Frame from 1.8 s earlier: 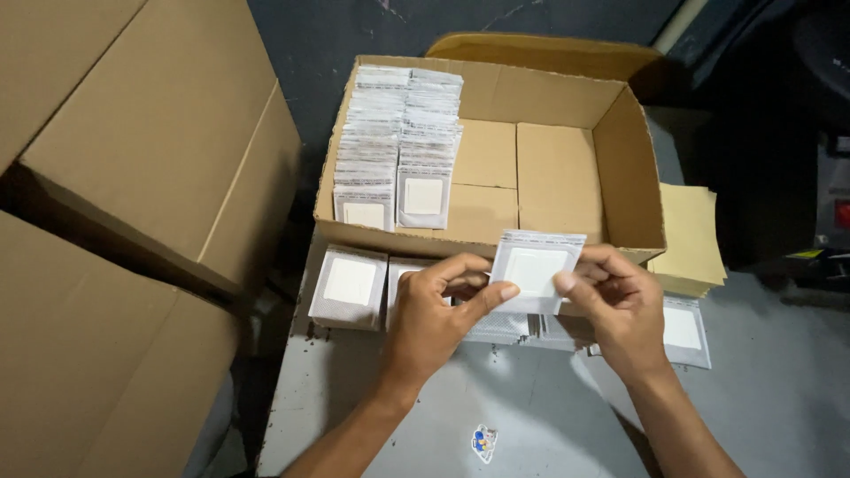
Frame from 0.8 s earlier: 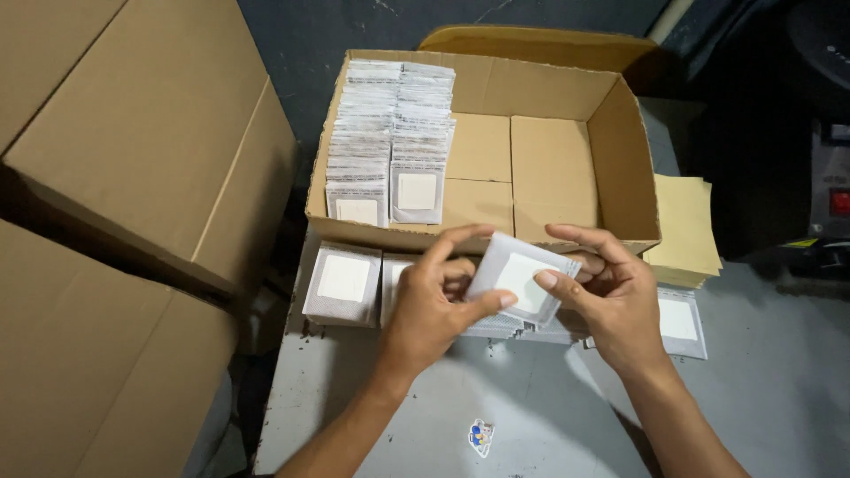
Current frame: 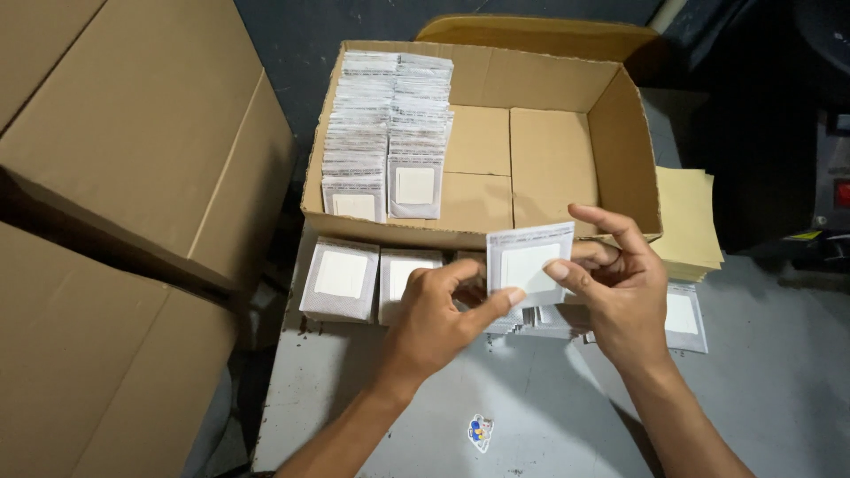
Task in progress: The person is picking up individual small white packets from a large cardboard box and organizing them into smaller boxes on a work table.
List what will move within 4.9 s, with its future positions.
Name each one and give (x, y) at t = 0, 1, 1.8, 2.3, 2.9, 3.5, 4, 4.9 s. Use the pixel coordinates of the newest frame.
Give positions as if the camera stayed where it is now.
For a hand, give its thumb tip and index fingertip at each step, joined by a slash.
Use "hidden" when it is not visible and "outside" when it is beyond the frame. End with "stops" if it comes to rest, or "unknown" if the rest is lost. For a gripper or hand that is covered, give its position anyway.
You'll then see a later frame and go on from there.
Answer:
small bunch of white packets: (529, 267) (511, 242) (536, 273) (518, 296) (518, 303) (546, 270) (548, 250) (601, 220)
left hand: (521, 294)/(496, 304) (503, 271)/(490, 259) (528, 296)/(514, 273) (500, 271)/(504, 281) (504, 264)/(504, 289) (520, 295)/(511, 299) (512, 282)/(505, 287) (454, 233)/(455, 233)
right hand: (551, 269)/(577, 207) (531, 284)/(555, 215) (556, 261)/(561, 243) (538, 273)/(536, 273) (524, 281)/(526, 274) (576, 238)/(574, 231) (535, 284)/(576, 200) (593, 232)/(618, 202)

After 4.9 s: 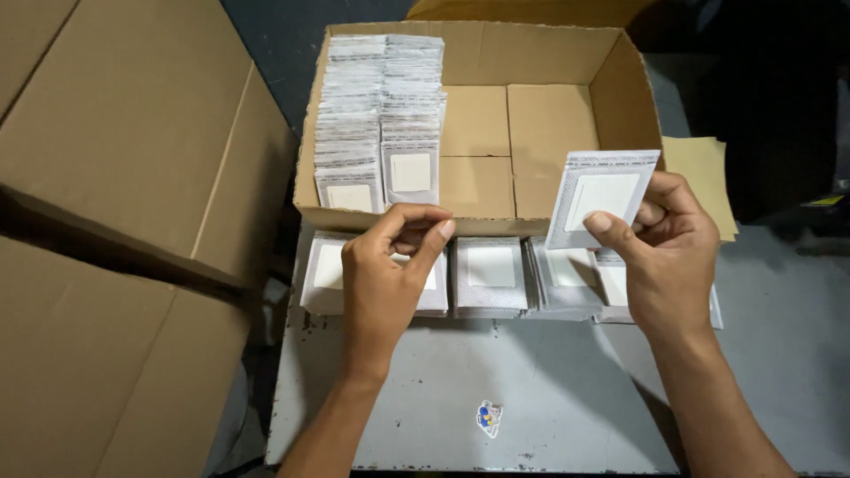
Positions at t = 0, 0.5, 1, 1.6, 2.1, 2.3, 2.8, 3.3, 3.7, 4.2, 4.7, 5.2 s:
small bunch of white packets: (602, 200) (593, 202) (597, 177) (709, 208) (627, 291) (624, 283) (618, 284) (615, 280) (622, 285) stops
left hand: (446, 223)/(447, 222) (411, 205)/(405, 195) (390, 199)/(385, 186) (526, 276)/(525, 262) (538, 288)/(539, 265) (539, 289)/(541, 265) (566, 313)/(573, 277) (567, 322)/(584, 275) (552, 318)/(560, 285) (544, 324)/(558, 280) (511, 280)/(510, 261) (442, 230)/(436, 188)
right hand: (593, 214)/(620, 180) (586, 215)/(614, 180) (615, 197)/(624, 159) (746, 222)/(777, 188) (664, 299)/(672, 282) (661, 293)/(667, 282) (656, 301)/(672, 285) (620, 328)/(624, 293) (606, 331)/(627, 273) (598, 324)/(612, 287) (607, 316)/(626, 286) (623, 262)/(620, 245)

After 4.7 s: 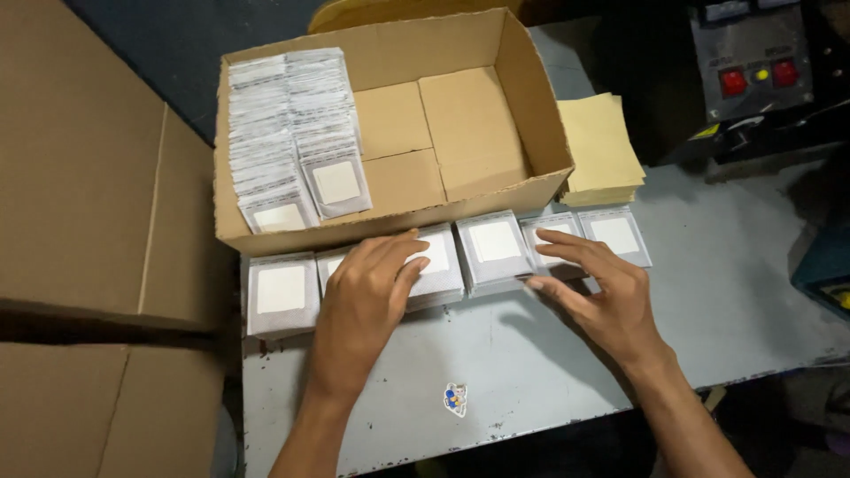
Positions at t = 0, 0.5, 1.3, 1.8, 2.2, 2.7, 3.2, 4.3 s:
small bunch of white packets: (337, 183) (337, 183) (335, 183) (360, 178) (349, 129) (430, 239) (456, 277) (457, 262)
left hand: (430, 264)/(427, 247) (349, 231)/(331, 192) (257, 228)/(254, 190) (251, 236)/(257, 201) (255, 225)/(254, 193) (386, 247)/(384, 252) (426, 255)/(427, 263) (406, 247)/(420, 247)
right hand: (528, 279)/(537, 247) (519, 226)/(510, 211) (344, 189)/(366, 173) (353, 182)/(373, 165) (354, 148)/(371, 143) (443, 241)/(443, 230) (449, 247)/(456, 247) (461, 232)/(470, 237)

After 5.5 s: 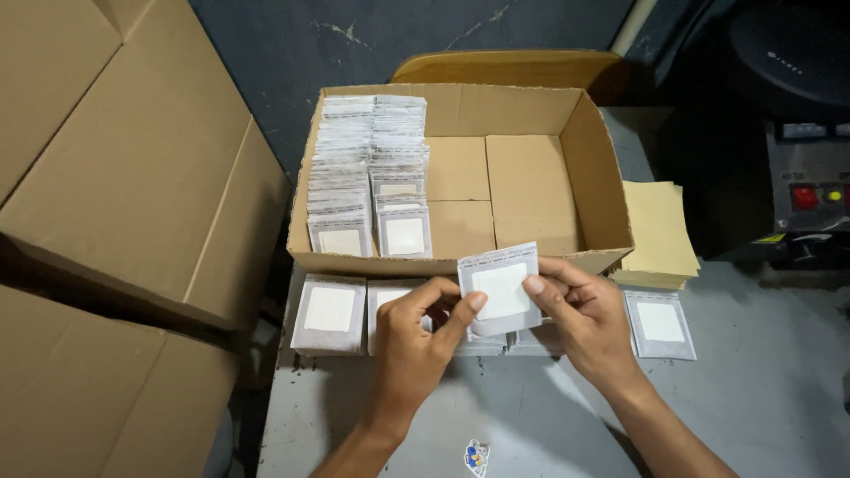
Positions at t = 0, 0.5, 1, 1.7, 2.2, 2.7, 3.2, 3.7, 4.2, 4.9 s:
small bunch of white packets: (502, 289) (481, 279) (494, 308) (501, 287) (493, 278) (499, 294) (497, 300) (504, 311) (485, 307) (483, 306)
left hand: (478, 296)/(466, 318) (457, 280)/(451, 303) (466, 287)/(462, 303) (477, 295)/(467, 305) (457, 282)/(459, 289) (467, 290)/(465, 306) (472, 296)/(459, 312) (473, 297)/(464, 260) (484, 308)/(453, 247) (483, 306)/(448, 246)
right hand: (532, 281)/(517, 265) (498, 336)/(500, 256) (490, 329)/(482, 303) (493, 320)/(496, 275) (518, 295)/(495, 277) (497, 313)/(494, 279) (497, 316)/(495, 286) (518, 308)/(512, 316) (512, 306)/(532, 232) (502, 314)/(517, 238)

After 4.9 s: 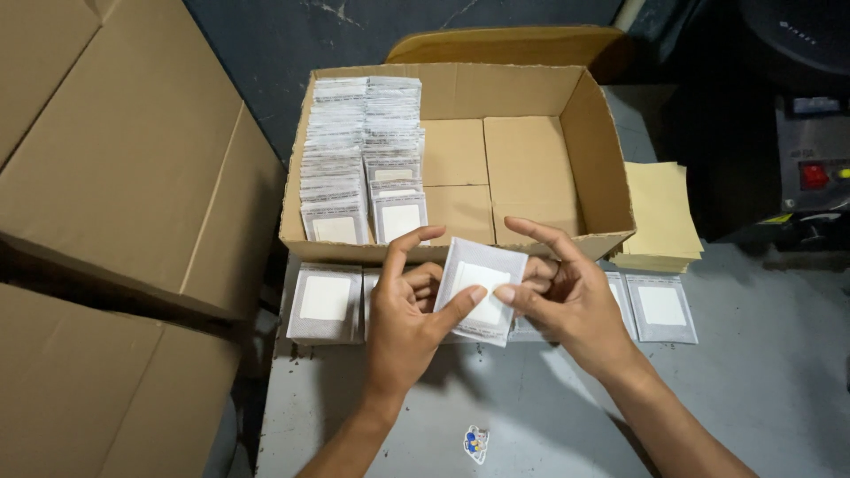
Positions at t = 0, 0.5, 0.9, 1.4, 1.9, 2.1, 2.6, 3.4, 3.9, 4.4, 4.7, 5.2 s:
small bunch of white packets: (481, 292) (467, 287) (475, 300) (475, 271) (462, 280) (464, 284) (483, 278) (491, 288) (502, 256) (492, 253) (494, 252) (480, 267)
left hand: (480, 293)/(444, 232) (470, 284)/(417, 221) (485, 301)/(443, 228) (469, 286)/(421, 220) (474, 283)/(428, 221) (477, 290)/(430, 220) (484, 293)/(439, 223) (492, 306)/(458, 232) (486, 299)/(450, 232) (473, 288)/(436, 232) (470, 286)/(437, 236) (465, 283)/(430, 232)
right hand: (501, 300)/(515, 222) (488, 334)/(488, 256) (497, 303)/(503, 251) (512, 271)/(532, 224) (493, 304)/(496, 257) (491, 299)/(495, 248) (508, 284)/(521, 230) (515, 277)/(533, 221) (516, 281)/(544, 203) (493, 301)/(535, 198) (496, 294)/(529, 203) (488, 305)/(503, 238)

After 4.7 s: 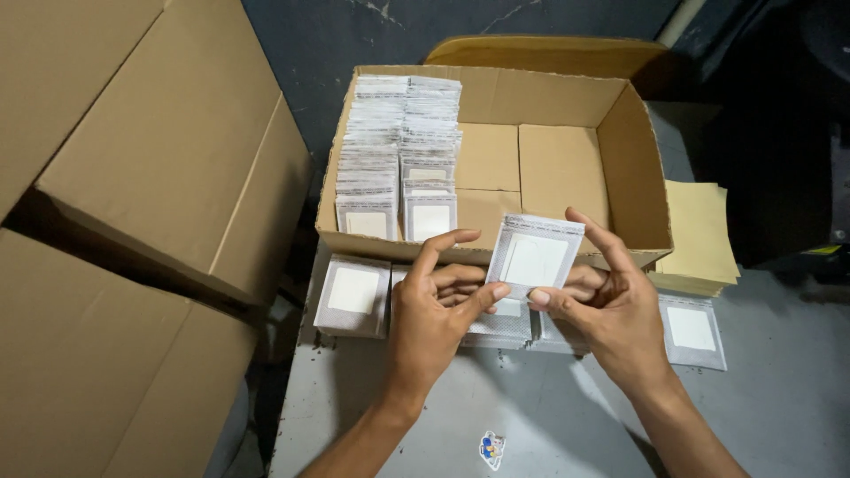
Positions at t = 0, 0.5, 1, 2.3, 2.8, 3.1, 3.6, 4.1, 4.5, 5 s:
small bunch of white packets: (534, 259) (517, 272) (513, 281) (572, 241) (675, 237) (699, 322) (636, 326) stops
left hand: (509, 290)/(477, 238) (505, 287)/(471, 234) (495, 279)/(465, 232) (506, 286)/(482, 239) (523, 313)/(517, 283) (527, 322)/(530, 291) (532, 317)/(532, 283) (534, 323)/(534, 290) stops
right hand: (531, 301)/(572, 213) (521, 311)/(540, 246) (526, 305)/(535, 253) (586, 257)/(630, 215) (697, 253)/(726, 245) (726, 336)/(758, 319) (661, 330)/(684, 316) (646, 343)/(663, 326) (613, 374)/(641, 326) (614, 364)/(647, 320)

